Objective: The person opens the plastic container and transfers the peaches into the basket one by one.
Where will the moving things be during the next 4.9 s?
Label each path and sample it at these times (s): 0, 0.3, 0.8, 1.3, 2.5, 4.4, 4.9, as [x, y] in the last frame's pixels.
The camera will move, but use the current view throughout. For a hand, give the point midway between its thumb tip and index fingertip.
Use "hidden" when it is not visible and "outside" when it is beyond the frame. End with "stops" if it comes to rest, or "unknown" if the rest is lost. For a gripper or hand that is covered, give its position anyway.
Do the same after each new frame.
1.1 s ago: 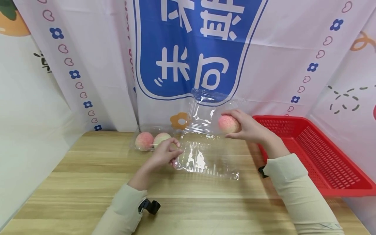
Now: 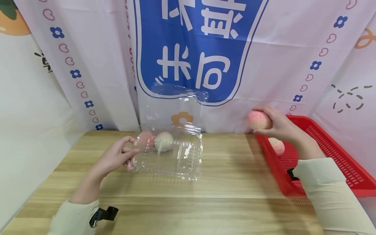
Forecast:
large clear plastic clamshell container: [169, 151] [160, 153] [138, 158] [126, 164] [96, 168] [92, 170] [79, 170]
pink peach: [259, 120] [268, 120] [282, 120] [291, 123] [295, 135] [293, 148] [297, 152]
left hand: [133, 149] [124, 152] [102, 154] [87, 162] [58, 172] [51, 164] unknown
right hand: [247, 121] [257, 120] [271, 120] [280, 122] [283, 134] [282, 147] unknown

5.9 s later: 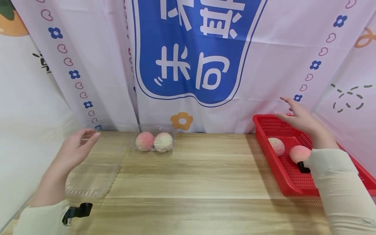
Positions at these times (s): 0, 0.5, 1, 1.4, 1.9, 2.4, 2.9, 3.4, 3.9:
small clear plastic clamshell container: [154, 139] [154, 139] [154, 139] [154, 139] [155, 139] [156, 139] [156, 139] [159, 138] [172, 134]
pink peach: [145, 141] [145, 141] [145, 141] [145, 141] [145, 141] [146, 141] [146, 141] [149, 141] [163, 136]
pale yellow and pink peach: [163, 142] [163, 142] [163, 142] [163, 142] [163, 142] [163, 142] [164, 142] [168, 141] [182, 137]
left hand: [93, 132] [122, 123] [135, 126] [138, 130] [137, 131] [136, 132] [136, 134] [139, 135] [150, 132]
right hand: [270, 105] [243, 97] [217, 106] [199, 120] [178, 131] [168, 136] [166, 137] [169, 136] [183, 133]

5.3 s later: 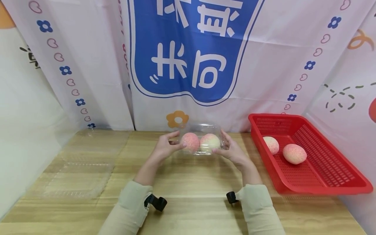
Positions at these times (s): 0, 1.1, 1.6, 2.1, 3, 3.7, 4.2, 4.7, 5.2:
small clear plastic clamshell container: [200, 140] [202, 146] stops
pink peach: [190, 142] [193, 148] [193, 149] [192, 150] stops
left hand: [178, 138] [180, 144] [180, 144] [173, 140] [174, 146] [175, 148] stops
right hand: [212, 139] [213, 145] [212, 145] [212, 138] [182, 144] [182, 150] stops

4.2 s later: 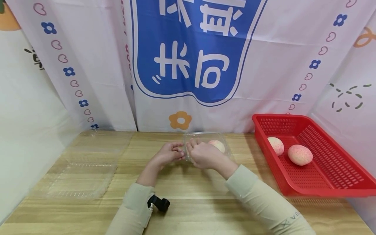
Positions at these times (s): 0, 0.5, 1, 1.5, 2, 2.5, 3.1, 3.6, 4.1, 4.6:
right hand: [185, 150] [184, 151] [184, 151] [185, 152] [205, 146] [207, 149] [210, 150] [212, 149] [213, 150] [214, 146]

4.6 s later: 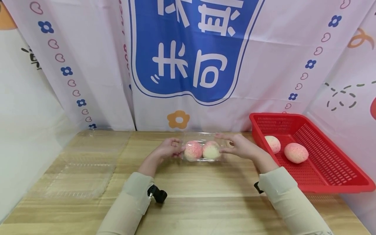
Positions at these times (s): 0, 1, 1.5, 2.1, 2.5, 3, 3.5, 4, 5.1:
right hand: [212, 145] [214, 130] [214, 122] [216, 117] [215, 116] [217, 116] [225, 108] [219, 115] [204, 139]

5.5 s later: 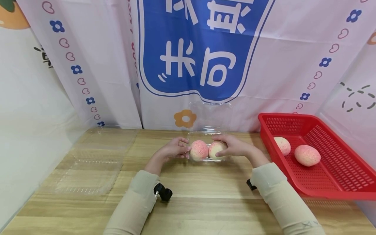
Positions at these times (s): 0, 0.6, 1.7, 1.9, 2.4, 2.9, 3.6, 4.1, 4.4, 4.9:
pale yellow and pink peach: [218, 150] [217, 150] [217, 150] [217, 150] [218, 146] [220, 142] [232, 131] [248, 128] [260, 126] [282, 128]
right hand: [208, 146] [207, 148] [207, 150] [207, 150] [208, 147] [210, 143] [221, 132] [237, 129] [247, 127] [269, 126]

